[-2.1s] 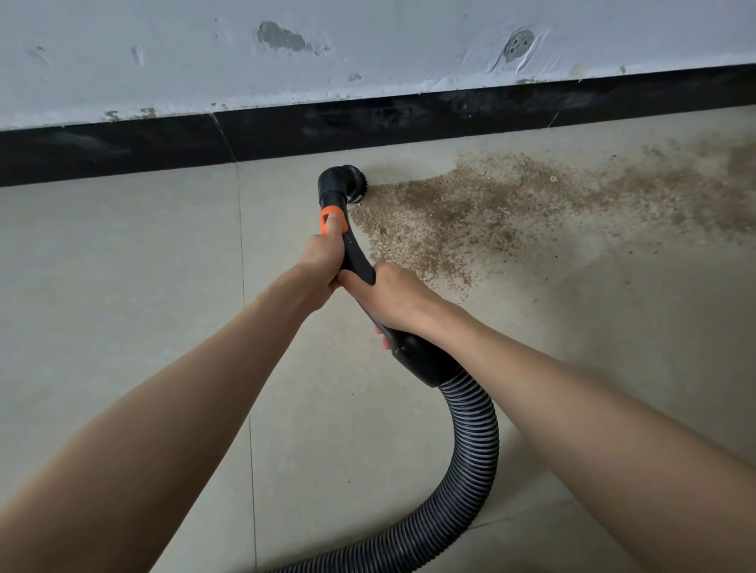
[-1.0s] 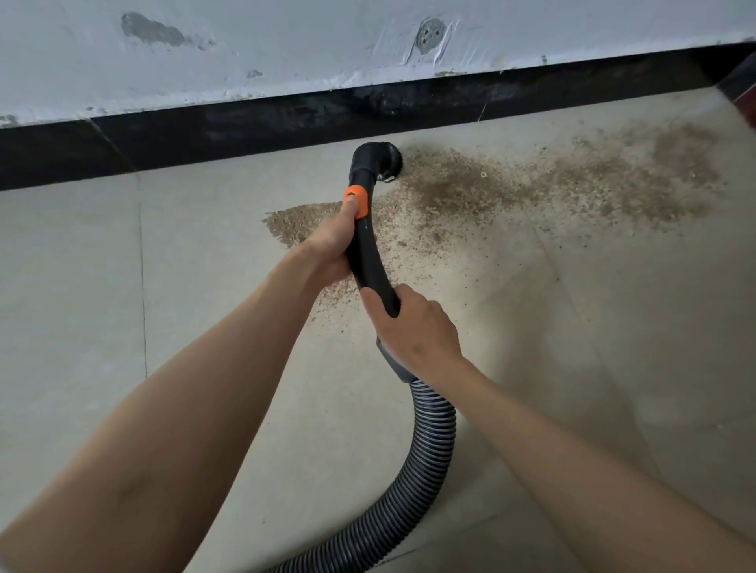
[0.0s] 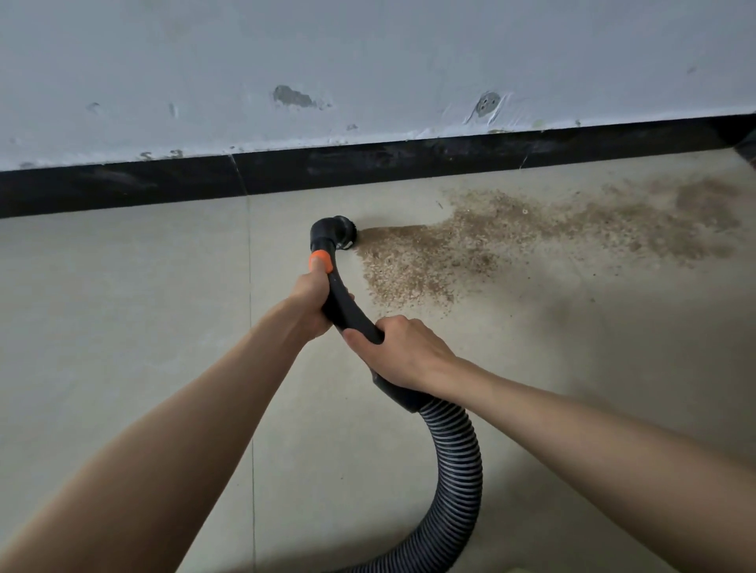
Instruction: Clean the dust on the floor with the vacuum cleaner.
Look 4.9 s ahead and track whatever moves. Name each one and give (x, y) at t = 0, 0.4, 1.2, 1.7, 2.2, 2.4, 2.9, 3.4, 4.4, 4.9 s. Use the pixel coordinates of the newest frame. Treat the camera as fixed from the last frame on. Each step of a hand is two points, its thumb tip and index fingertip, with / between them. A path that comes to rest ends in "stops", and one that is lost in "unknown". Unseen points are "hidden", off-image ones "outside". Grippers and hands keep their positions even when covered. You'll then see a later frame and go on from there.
black vacuum hose with handle and brush nozzle: (347, 312) (386, 300) (455, 270) (452, 277) (421, 295) (367, 314) (345, 334) (371, 327) (451, 293) (456, 293)
left hand: (332, 258)/(340, 280) (367, 249)/(377, 271) (435, 217)/(443, 245) (442, 223)/(440, 253) (411, 237)/(415, 264) (351, 253)/(358, 281) (333, 278)/(341, 304) (358, 274)/(363, 297) (437, 240)/(438, 266) (445, 238)/(445, 265)
right hand: (344, 328)/(375, 354) (390, 313)/(418, 342) (458, 281)/(486, 312) (454, 290)/(478, 322) (425, 313)/(452, 347) (371, 340)/(404, 368) (341, 355)/(375, 386) (371, 346)/(400, 377) (459, 309)/(486, 341) (461, 307)/(487, 340)

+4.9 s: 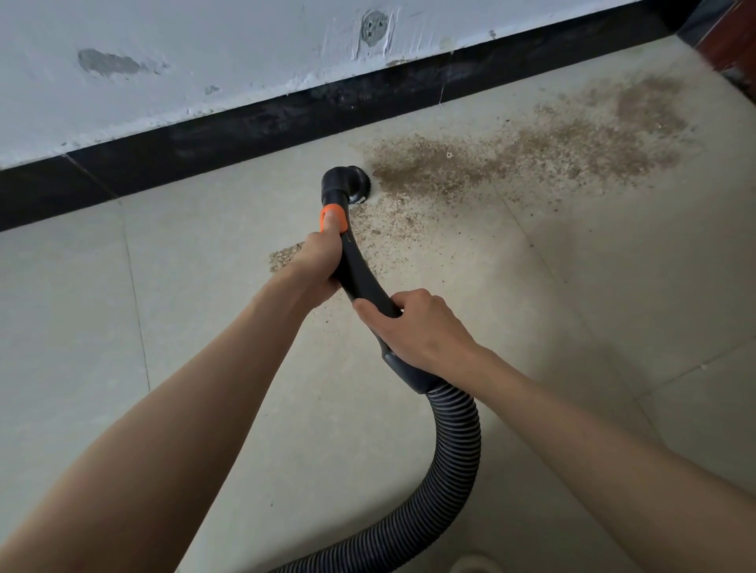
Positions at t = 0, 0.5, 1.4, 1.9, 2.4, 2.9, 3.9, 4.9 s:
black vacuum hose with handle and brush nozzle: (358, 278) (354, 306) (323, 305) (216, 369) (252, 361) (196, 290) (245, 440) (335, 370)
left hand: (338, 211)/(350, 242) (332, 232)/(348, 265) (305, 233)/(322, 262) (203, 300)/(225, 325) (236, 293)/(258, 314) (175, 231)/(195, 253) (214, 363)/(232, 386) (296, 306)/(312, 349)
right hand: (356, 297)/(393, 330) (347, 328)/(386, 364) (316, 330)/(359, 364) (203, 409)/(262, 433) (238, 399)/(291, 432) (174, 312)/(224, 342) (235, 487)/(296, 516) (350, 404)/(386, 414)

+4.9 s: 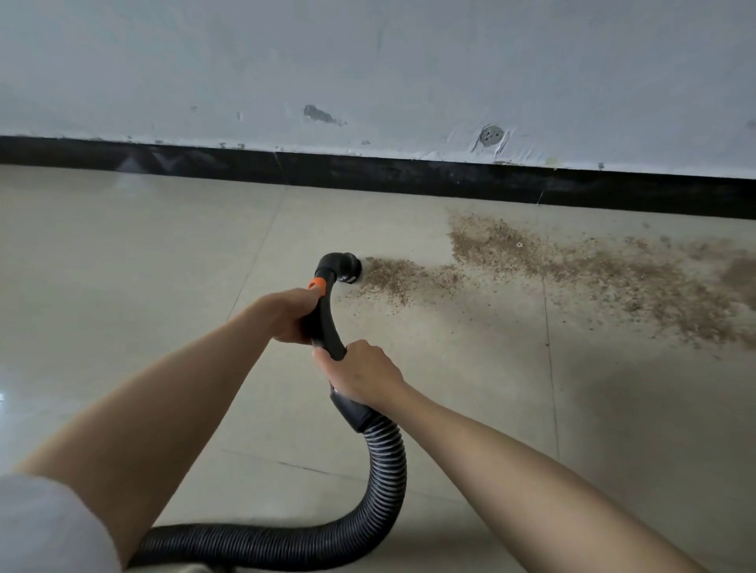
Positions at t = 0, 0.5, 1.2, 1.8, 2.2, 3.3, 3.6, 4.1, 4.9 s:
black vacuum hose with handle and brush nozzle: (326, 331) (331, 316) (387, 330) (374, 318) (315, 346) (396, 352) (418, 350) (334, 344) (305, 384)
left hand: (328, 283)/(326, 317) (334, 266)/(335, 301) (392, 275)/(396, 300) (379, 267)/(379, 292) (312, 287)/(321, 313) (408, 288)/(411, 321) (434, 288)/(434, 324) (339, 285)/(343, 313) (302, 322)/(312, 347)
right hand: (315, 346)/(338, 374) (317, 328)/(339, 353) (368, 339)/(381, 370) (357, 329)/(371, 362) (296, 361)/(321, 390) (378, 360)/(391, 395) (400, 357)/(410, 392) (318, 358)/(334, 393) (288, 403)/(315, 432)

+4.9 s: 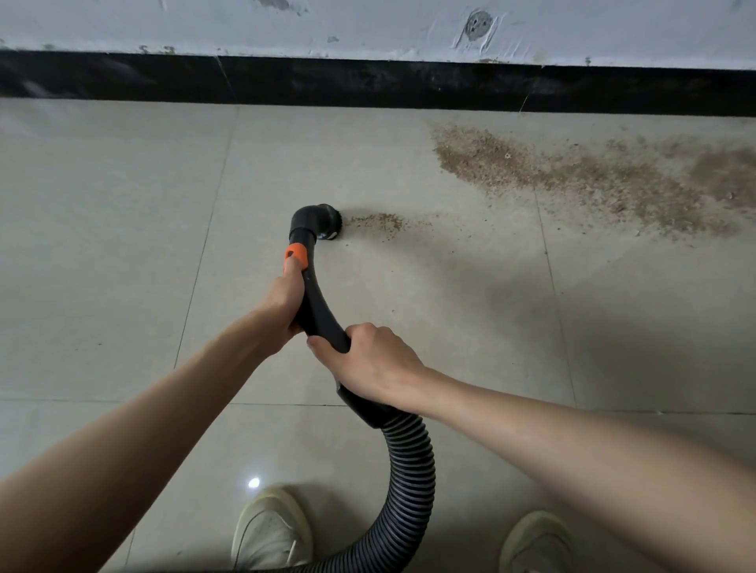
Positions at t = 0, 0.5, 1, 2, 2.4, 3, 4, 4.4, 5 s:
black vacuum hose with handle and brush nozzle: (318, 317) (324, 325) (319, 333) (353, 297) (378, 329) (386, 349) (316, 362) (372, 383) (453, 408)
left hand: (299, 251)/(312, 280) (299, 258)/(314, 285) (297, 270)/(308, 294) (344, 241)/(353, 258) (367, 259)/(375, 288) (374, 273)/(383, 307) (295, 313)/(298, 321) (359, 330)/(364, 345) (450, 349)/(453, 361)
right hand: (309, 335)/(343, 362) (315, 343)/(351, 371) (313, 354)/(352, 379) (348, 316)/(382, 336) (370, 349)/(402, 375) (378, 372)/(408, 402) (313, 378)/(340, 396) (364, 397)/(389, 422) (447, 430)/(458, 453)

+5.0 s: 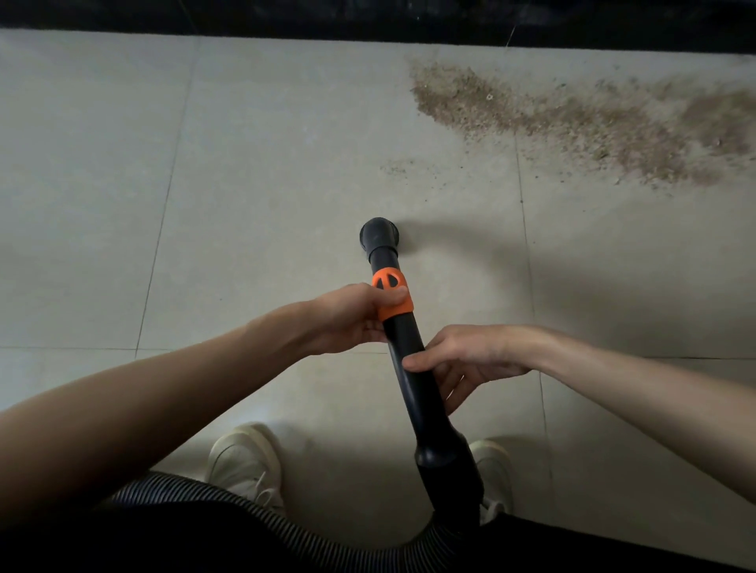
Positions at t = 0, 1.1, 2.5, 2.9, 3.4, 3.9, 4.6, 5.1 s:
black vacuum hose with handle and brush nozzle: (408, 348) (361, 236) (421, 259) (397, 201) (278, 155) outside hidden hidden
left hand: (407, 293)/(410, 304) (355, 172)/(369, 186) (436, 199)/(431, 232) (406, 163)/(402, 186) (273, 120)/(279, 138) outside unknown
right hand: (399, 368)/(410, 390) (349, 250)/(363, 269) (404, 272)/(414, 295) (380, 207)/(388, 230) (264, 170)/(284, 187) outside unknown

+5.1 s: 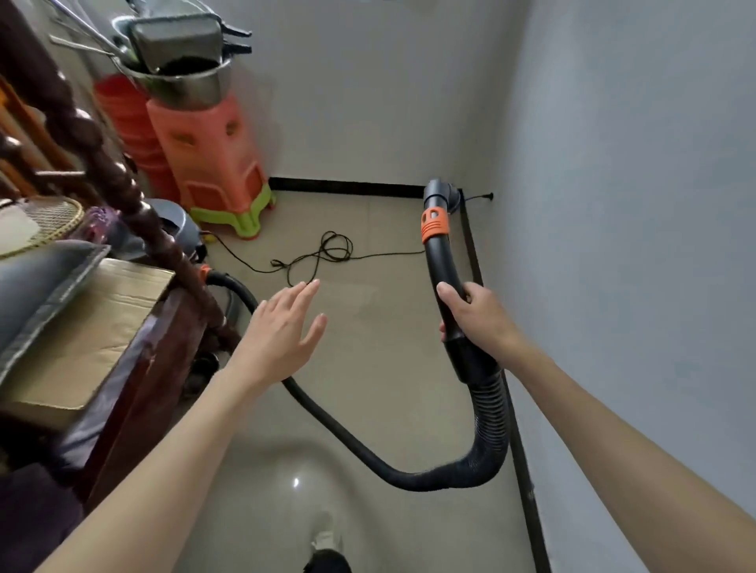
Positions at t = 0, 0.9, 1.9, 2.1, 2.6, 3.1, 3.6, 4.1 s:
black vacuum hose with handle and brush nozzle: (445, 274) (258, 104) (201, 180) (208, 183) (246, 177) (278, 173) (281, 182) (298, 196)
gray vacuum cleaner canister with orange knobs: (163, 234) (163, 234) (138, 223) (140, 225) (181, 212) (212, 200) (213, 210) (223, 223)
left hand: (323, 312)/(315, 275) (216, 149)/(202, 136) (151, 218)/(121, 222) (155, 220)/(125, 222) (198, 210)/(169, 210) (231, 194)/(215, 185) (243, 207)/(233, 212) (246, 229)/(237, 229)
right hand: (437, 284)/(444, 306) (258, 106)/(272, 115) (204, 182)/(212, 186) (211, 185)/(219, 190) (248, 179)/(254, 185) (279, 175)/(285, 182) (280, 185)/(285, 191) (296, 199)/(302, 206)

